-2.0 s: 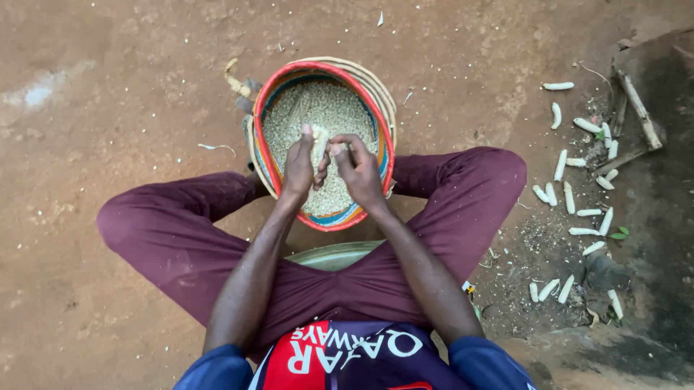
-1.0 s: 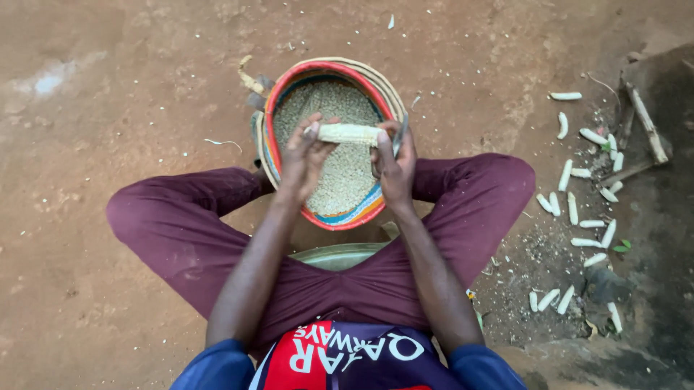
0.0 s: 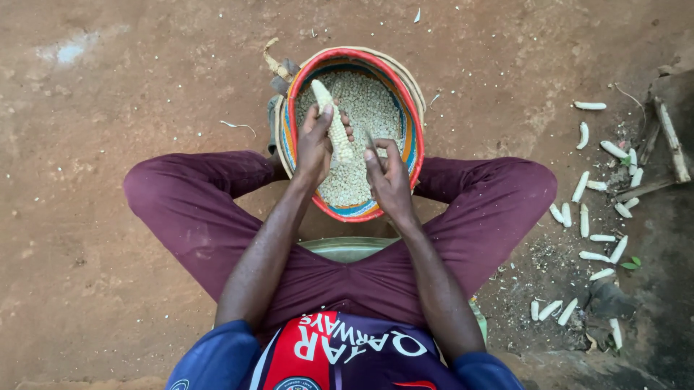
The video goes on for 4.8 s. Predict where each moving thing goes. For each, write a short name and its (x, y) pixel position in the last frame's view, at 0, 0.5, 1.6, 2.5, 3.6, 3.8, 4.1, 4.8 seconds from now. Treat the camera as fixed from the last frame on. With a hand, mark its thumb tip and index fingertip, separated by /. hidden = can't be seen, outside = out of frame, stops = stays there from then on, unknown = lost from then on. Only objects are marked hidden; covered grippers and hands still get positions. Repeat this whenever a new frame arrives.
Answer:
white corn cob: (333, 121) (327, 130) (329, 136) (332, 135) (336, 144) (339, 147) (335, 143) (336, 137)
small knife with a dark handle: (374, 152) (350, 161) (350, 160) (349, 160) (361, 118) stops
left hand: (329, 108)/(335, 102) (319, 104)/(334, 113) (339, 116)/(335, 115) (350, 123)/(344, 126) (323, 112)/(343, 129) (331, 117)/(350, 132) (322, 116)/(341, 128) (305, 90)/(320, 113)
right hand: (371, 154)/(365, 146) (355, 167)/(348, 170) (350, 163)/(343, 183) (346, 177)/(347, 177) (352, 144)/(337, 162) (348, 147)/(341, 167) (347, 149)/(335, 160) (343, 150)/(350, 145)

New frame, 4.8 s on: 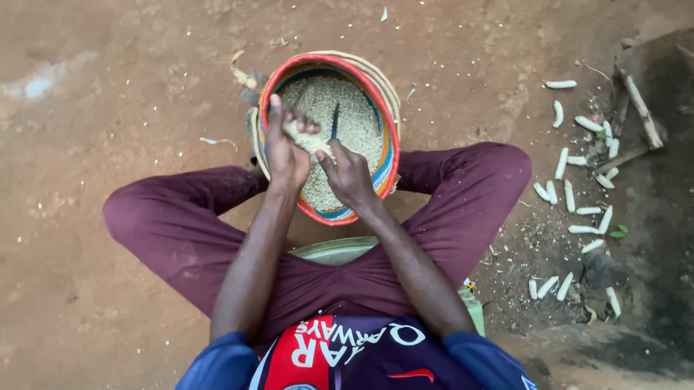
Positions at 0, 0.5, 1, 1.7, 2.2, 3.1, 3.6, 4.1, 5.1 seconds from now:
white corn cob: (310, 142) (334, 154) (319, 145) (317, 152) (312, 146) (323, 153) (327, 156) (325, 159) (328, 154)
left hand: (273, 100)/(291, 120) (302, 111)/(316, 146) (288, 99)/(307, 120) (287, 102)/(302, 123) (291, 97)/(308, 133) (314, 103)/(325, 139) (323, 105)/(321, 144) (300, 104)/(312, 140) (338, 166)/(327, 142)
right hand: (319, 154)/(326, 148) (345, 130)/(333, 149) (318, 143)/(314, 153) (327, 140)/(314, 153) (317, 152)/(314, 129) (324, 152)/(320, 132) (317, 165)/(317, 133) (333, 142)/(321, 151) (332, 139)/(320, 147)

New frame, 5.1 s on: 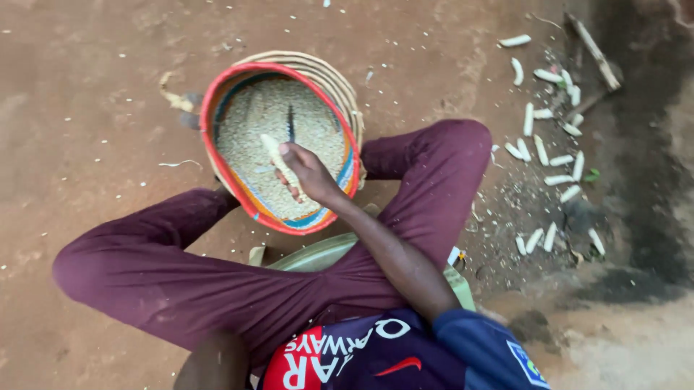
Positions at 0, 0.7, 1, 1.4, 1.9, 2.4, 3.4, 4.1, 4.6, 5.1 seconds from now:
white corn cob: (282, 165) (282, 164) (288, 171) (287, 178) (288, 180) (288, 182) (291, 184) (292, 184) (286, 185) (277, 182)
left hand: (282, 185)/(262, 165) (280, 148)/(269, 125) (268, 130)/(289, 130) (267, 131)/(292, 139) (269, 136)/(291, 148) (268, 136)/(288, 150) (269, 143)/(290, 148) (272, 140)/(290, 146) (269, 140)/(287, 146) (246, 136)/(272, 156)
right hand: (283, 149)/(272, 159) (291, 156)/(279, 164) (292, 146)/(277, 169) (287, 144)/(278, 174) (290, 155)/(272, 150) (289, 157)/(271, 162) (285, 151)/(270, 159) (285, 150)/(273, 163) (280, 151)/(264, 171) (279, 155)/(264, 170)

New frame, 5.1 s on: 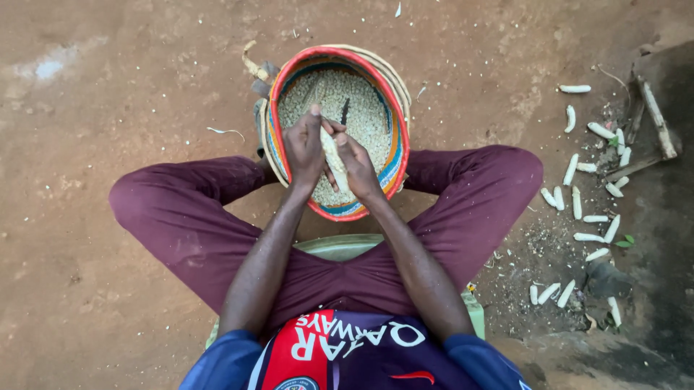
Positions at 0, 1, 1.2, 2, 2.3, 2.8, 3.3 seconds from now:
white corn cob: (333, 157) (331, 151) (330, 126) (319, 129) (318, 123) (324, 139) (327, 146)
left hand: (316, 107)/(333, 133) (309, 106)/(328, 131) (329, 112)/(336, 107) (322, 109)/(331, 110) (333, 115)/(327, 113) (337, 123)/(322, 120) (332, 113)/(329, 127)
right hand: (344, 131)/(324, 143) (340, 137)/(328, 154) (351, 132)/(342, 135) (349, 131)/(346, 129) (344, 136)/(341, 133) (323, 159)/(328, 153) (327, 176)/(341, 174)

